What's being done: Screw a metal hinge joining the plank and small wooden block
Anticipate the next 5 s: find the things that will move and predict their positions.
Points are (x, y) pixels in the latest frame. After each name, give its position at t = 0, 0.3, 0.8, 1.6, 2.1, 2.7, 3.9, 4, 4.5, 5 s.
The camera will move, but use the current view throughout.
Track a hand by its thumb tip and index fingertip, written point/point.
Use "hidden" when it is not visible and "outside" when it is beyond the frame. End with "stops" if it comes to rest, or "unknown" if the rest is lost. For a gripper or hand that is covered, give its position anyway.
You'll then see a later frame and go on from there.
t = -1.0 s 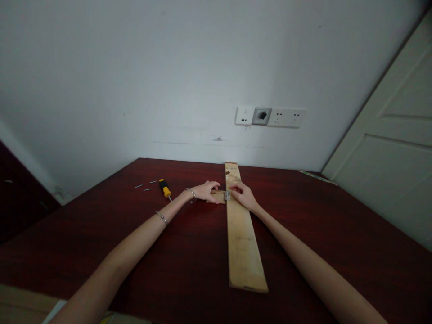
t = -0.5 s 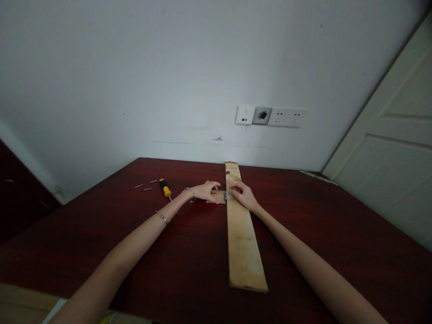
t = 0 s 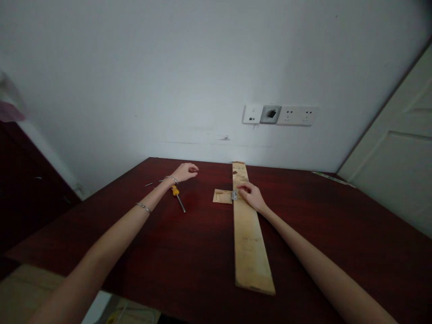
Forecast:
small metal screw: (149, 184) (149, 184) (149, 184) (150, 184) (174, 172) (209, 155) (236, 177) (237, 180) (236, 192) hidden
left hand: (196, 174)/(197, 171) (158, 176)/(158, 176) (146, 188)/(143, 187) (145, 186)/(146, 186) (151, 180)/(151, 180) (209, 158)/(207, 159) (235, 182)/(236, 179) (232, 180)/(234, 175) (220, 173)/(223, 169) (219, 174)/(222, 171)
right hand: (242, 192)/(238, 189) (242, 191)/(238, 189) (242, 192)/(238, 190) (243, 192)/(238, 191) (243, 192)/(238, 190) (242, 181)/(238, 179) (237, 179)/(238, 179) (238, 182)/(238, 182) (235, 195)/(235, 196) (236, 198)/(236, 198)

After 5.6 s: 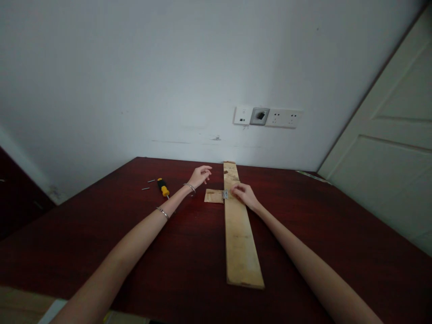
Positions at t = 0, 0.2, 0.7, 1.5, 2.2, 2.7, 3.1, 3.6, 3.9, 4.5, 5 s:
small metal screw: (145, 188) (145, 188) (145, 188) (179, 180) (214, 171) (218, 177) (221, 179) (225, 181) (228, 185) (226, 186) (224, 189)
left hand: (210, 174)/(212, 170) (201, 171)/(204, 167) (149, 181)/(149, 180) unknown
right hand: (232, 191)/(231, 193) (234, 189)/(234, 193) (234, 190)/(234, 196) (234, 191)/(233, 195) (234, 190)/(233, 194) (228, 183)/(225, 180) (221, 181)/(221, 179) (224, 182)/(224, 184) (228, 184)/(227, 185) stops

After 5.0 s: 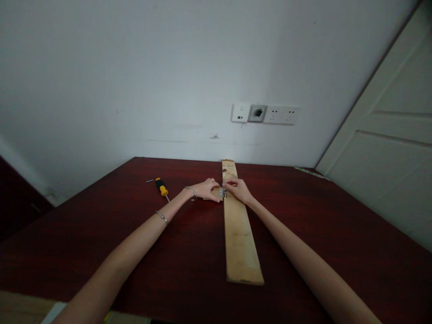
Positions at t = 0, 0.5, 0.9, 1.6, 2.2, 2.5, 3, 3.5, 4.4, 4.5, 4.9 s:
small metal screw: (149, 181) (149, 181) (149, 181) (149, 181) (149, 181) (149, 181) (150, 181) (154, 176) (216, 183) stops
left hand: (219, 203)/(220, 190) (219, 203)/(219, 190) (219, 202)/(219, 190) (219, 203)/(220, 189) (207, 182)/(208, 173) (166, 171)/(168, 166) (148, 183)/(148, 182) (153, 178)/(152, 179) (211, 185)/(212, 187) stops

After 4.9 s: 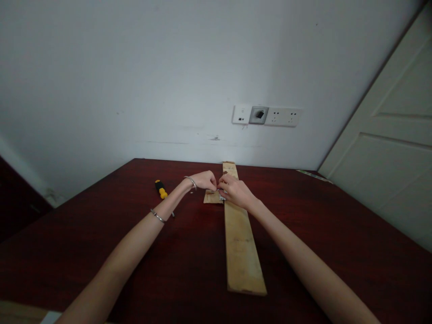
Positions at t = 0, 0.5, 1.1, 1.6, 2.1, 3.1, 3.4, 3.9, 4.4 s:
small metal screw: (217, 189) (224, 174) (223, 174) (225, 173) (224, 177) (221, 191) stops
left hand: (214, 190)/(215, 192) (214, 167)/(214, 167) (223, 174)/(223, 175) (223, 177)/(223, 178) (224, 180)/(225, 179) (218, 207)/(218, 193) stops
right hand: (219, 191)/(218, 190) (226, 175)/(225, 177) (223, 177)/(222, 178) (228, 173)/(226, 173) (225, 178)/(225, 178) (223, 192)/(222, 192) (222, 194)/(222, 194) stops

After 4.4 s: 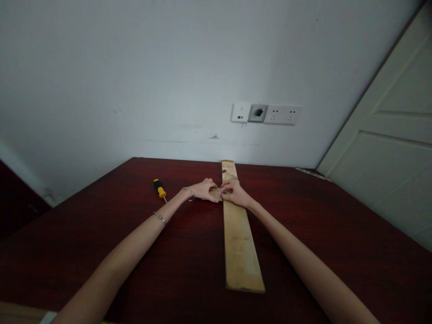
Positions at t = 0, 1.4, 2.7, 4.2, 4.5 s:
yellow and black screwdriver: (161, 191) (161, 191) (161, 192) (222, 152) (223, 150)
left hand: (218, 204)/(217, 191) (217, 206)/(219, 189) (168, 185)/(158, 188) (228, 147)/(228, 131) (228, 148)/(228, 131)
right hand: (221, 196)/(220, 195) (238, 180)/(236, 181) (241, 181)/(239, 182) (222, 159)/(226, 143) (221, 158)/(225, 144)

